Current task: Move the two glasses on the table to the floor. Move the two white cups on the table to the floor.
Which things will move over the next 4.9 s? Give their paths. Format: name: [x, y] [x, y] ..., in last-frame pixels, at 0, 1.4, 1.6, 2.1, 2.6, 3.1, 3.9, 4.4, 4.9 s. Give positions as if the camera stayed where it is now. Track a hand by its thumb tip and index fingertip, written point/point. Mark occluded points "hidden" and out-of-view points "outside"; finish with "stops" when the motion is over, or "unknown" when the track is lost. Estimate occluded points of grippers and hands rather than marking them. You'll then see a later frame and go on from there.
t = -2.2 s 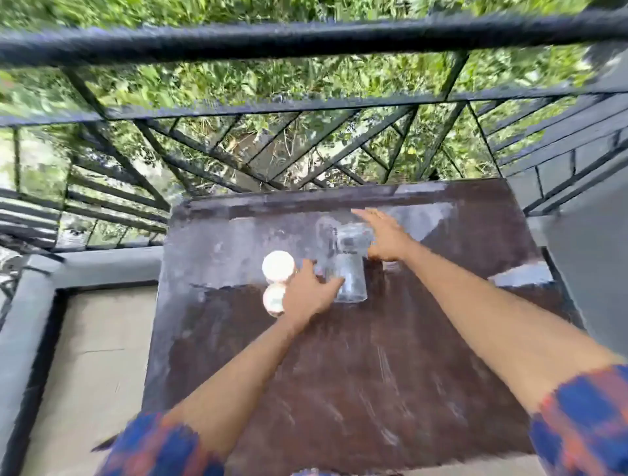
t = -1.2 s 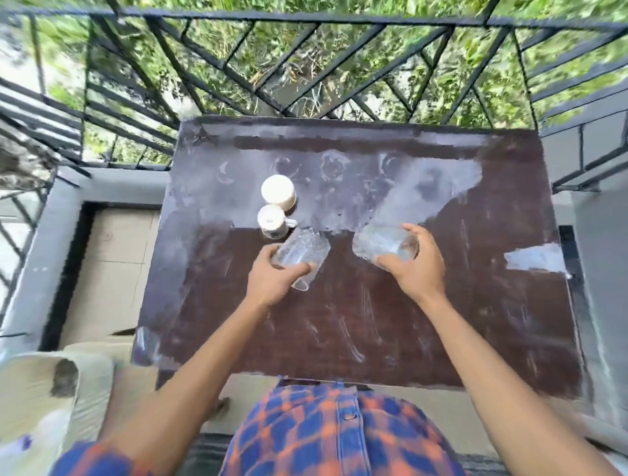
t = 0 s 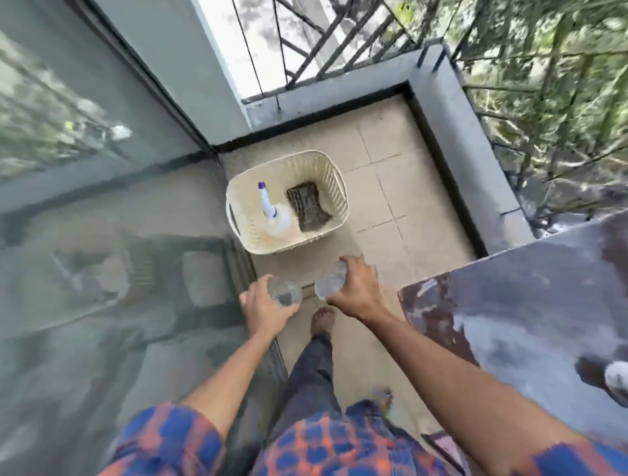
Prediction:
clear drinking glass: [284, 292] [273, 273] stops
clear drinking glass: [331, 283] [303, 261] [302, 260] hidden hidden hidden hidden [303, 261] [303, 261]
small white cup with handle: [617, 379] [617, 379] [617, 379] [617, 379] [617, 379] [626, 373] [425, 264] [340, 268] [336, 251]
plain white cup: outside outside outside outside outside outside [546, 295] [395, 242] [394, 244]
left hand: [300, 305]/[273, 281] [291, 287]/[260, 270] [279, 288]/[259, 271] [352, 258]/[351, 251] [585, 408]/[589, 362] outside [456, 296]/[451, 266] [348, 278]/[338, 266] [337, 262]/[331, 244]
right hand: [321, 298]/[341, 261] [293, 283]/[318, 241] [307, 278]/[317, 252] [408, 291]/[409, 278] outside outside [550, 314]/[571, 275] [386, 251]/[399, 221] [384, 242]/[403, 223]

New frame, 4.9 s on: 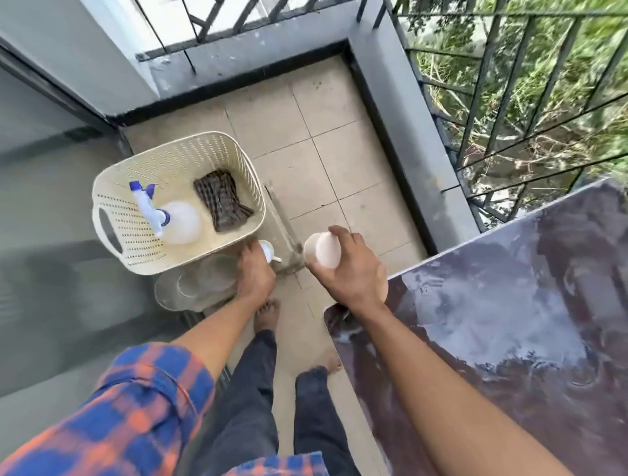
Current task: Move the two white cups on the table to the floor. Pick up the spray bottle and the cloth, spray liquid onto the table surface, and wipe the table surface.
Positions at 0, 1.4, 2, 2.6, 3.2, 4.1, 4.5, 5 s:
plain white cup: [323, 251] [265, 249] [257, 251] stops
white spray bottle with blue nozzle: [169, 219] [169, 219] [169, 219] [169, 219] [176, 220] [131, 195] [215, 284] [224, 407]
dark checkered cloth: [223, 200] [223, 200] [223, 200] [223, 200] [214, 188] [214, 189] [389, 282] [449, 443]
left hand: [263, 270]/[255, 247] [150, 273]/[116, 271] [151, 276]/[131, 266] [139, 267]/[121, 250] [183, 233]/[144, 187] [110, 136]/[115, 139] [247, 197]/[263, 212] [326, 357]/[308, 352]
right hand: [309, 254]/[332, 227] [250, 270]/[269, 232] [245, 275]/[268, 233] [262, 256]/[267, 241] [211, 218]/[211, 199] [210, 178]/[207, 162] [396, 287]/[395, 282] [459, 453]/[472, 449]

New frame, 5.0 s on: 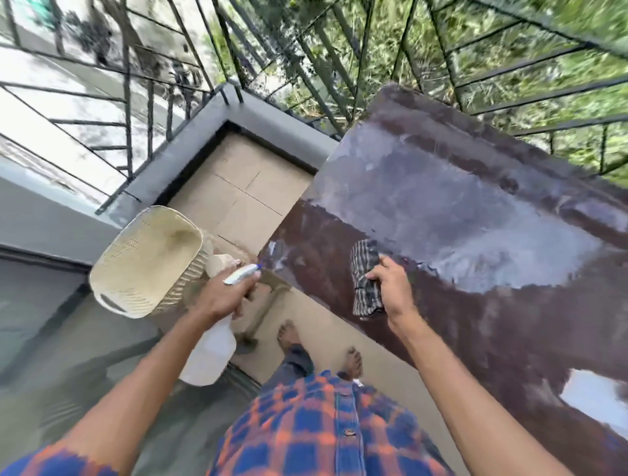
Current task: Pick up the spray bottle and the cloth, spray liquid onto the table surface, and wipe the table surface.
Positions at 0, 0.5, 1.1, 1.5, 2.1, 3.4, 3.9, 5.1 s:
white spray bottle with blue nozzle: [212, 342] [216, 344] [275, 346] [323, 358] [311, 344] [310, 328] [364, 346] [309, 258]
dark checkered cloth: [366, 279] [366, 294] [418, 331] [472, 391] [455, 364] [421, 327] [474, 360] [431, 291]
left hand: [256, 274]/[251, 282] [271, 274]/[259, 294] [360, 317]/[332, 329] [417, 341]/[385, 349] [390, 303]/[368, 321] [372, 267]/[357, 287] [435, 287]/[419, 311] [347, 178]/[334, 201]
right hand: [369, 277]/[364, 265] [366, 293]/[362, 277] [421, 331]/[426, 314] [475, 389]/[486, 374] [458, 362]/[471, 346] [423, 323]/[436, 305] [476, 359]/[486, 339] [432, 289]/[439, 270]

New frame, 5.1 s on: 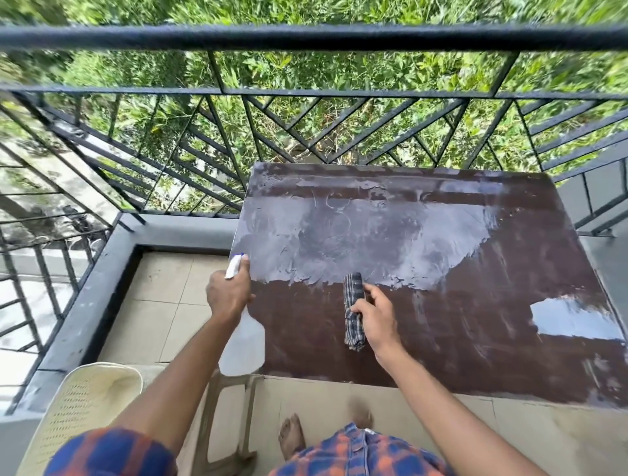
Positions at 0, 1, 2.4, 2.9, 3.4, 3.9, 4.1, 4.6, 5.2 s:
white spray bottle with blue nozzle: [242, 339] [339, 298] [245, 261] [268, 247] [311, 235] [286, 205] [263, 209] [227, 223] [252, 229]
dark checkered cloth: [354, 311] [416, 289] [328, 244] [348, 249] [402, 202] [402, 181] [368, 172] [258, 185] [392, 192]
left hand: [244, 255]/[245, 277] [349, 226]/[353, 248] [265, 195]/[266, 213] [290, 185]/[293, 202] [336, 180]/[338, 189] [296, 153]/[300, 158] [269, 155]/[273, 162] [230, 169]/[237, 182] [260, 174]/[265, 185]
right hand: [354, 309]/[352, 290] [416, 286]/[416, 274] [330, 245]/[328, 228] [350, 248]/[353, 235] [398, 200]/[401, 196] [389, 182]/[402, 173] [354, 175]/[365, 164] [244, 197]/[241, 180] [383, 199]/[393, 186]

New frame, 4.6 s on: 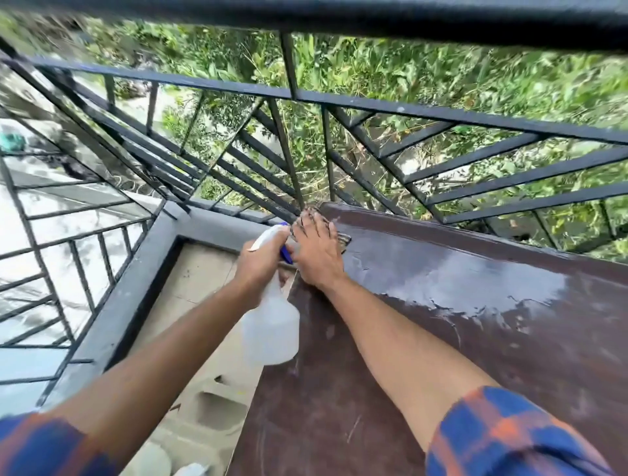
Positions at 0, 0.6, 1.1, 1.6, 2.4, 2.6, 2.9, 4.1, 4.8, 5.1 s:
white spray bottle with blue nozzle: [270, 322] [306, 348] [259, 369] [245, 397] outside outside outside outside outside outside
dark checkered cloth: [322, 236] [541, 299] [392, 279] [332, 317] [479, 407] [341, 353] [284, 385] [297, 441] outside outside
left hand: [286, 230]/[294, 250] [332, 253]/[336, 274] [279, 274]/[286, 296] [276, 296]/[281, 317] [314, 360]/[317, 378] [268, 376]/[276, 397] [236, 401]/[244, 422] outside outside outside
right hand: [299, 252]/[300, 224] [524, 307]/[544, 285] [363, 291]/[384, 266] [320, 341]/[320, 308] [436, 408]/[471, 386] [311, 378]/[331, 344] [262, 426]/[263, 382] outside/[284, 432] outside outside

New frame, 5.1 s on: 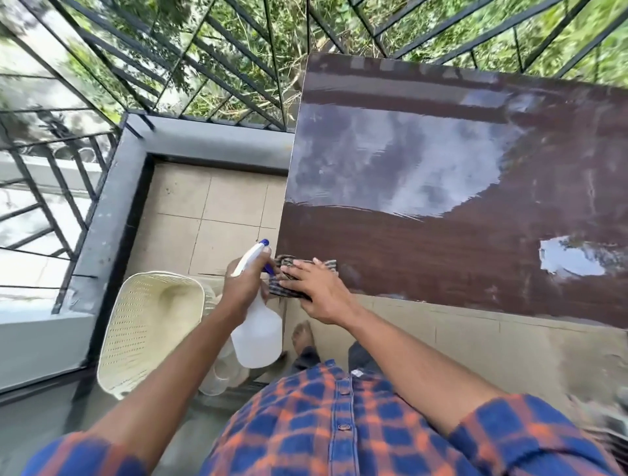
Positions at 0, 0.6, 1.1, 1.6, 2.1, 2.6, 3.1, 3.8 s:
white spray bottle with blue nozzle: [257, 327] [281, 322] [321, 325] [380, 319] [411, 314] [431, 298] [427, 298] [430, 319]
dark checkered cloth: [298, 276] [385, 273] [468, 280] [555, 289] [511, 273] [571, 283] [533, 265] [473, 260]
left hand: [269, 248]/[272, 271] [302, 244]/[304, 265] [348, 250]/[349, 269] [412, 245]/[413, 260] [448, 243]/[441, 265] [468, 230]/[463, 251] [459, 225]/[450, 249] [448, 240]/[448, 263]
right hand: [303, 299]/[282, 282] [375, 292]/[380, 268] [448, 293]/[460, 274] [538, 301]/[553, 283] [499, 291]/[507, 270] [547, 294]/[565, 276] [530, 283]/[529, 259] [493, 257]/[491, 239]

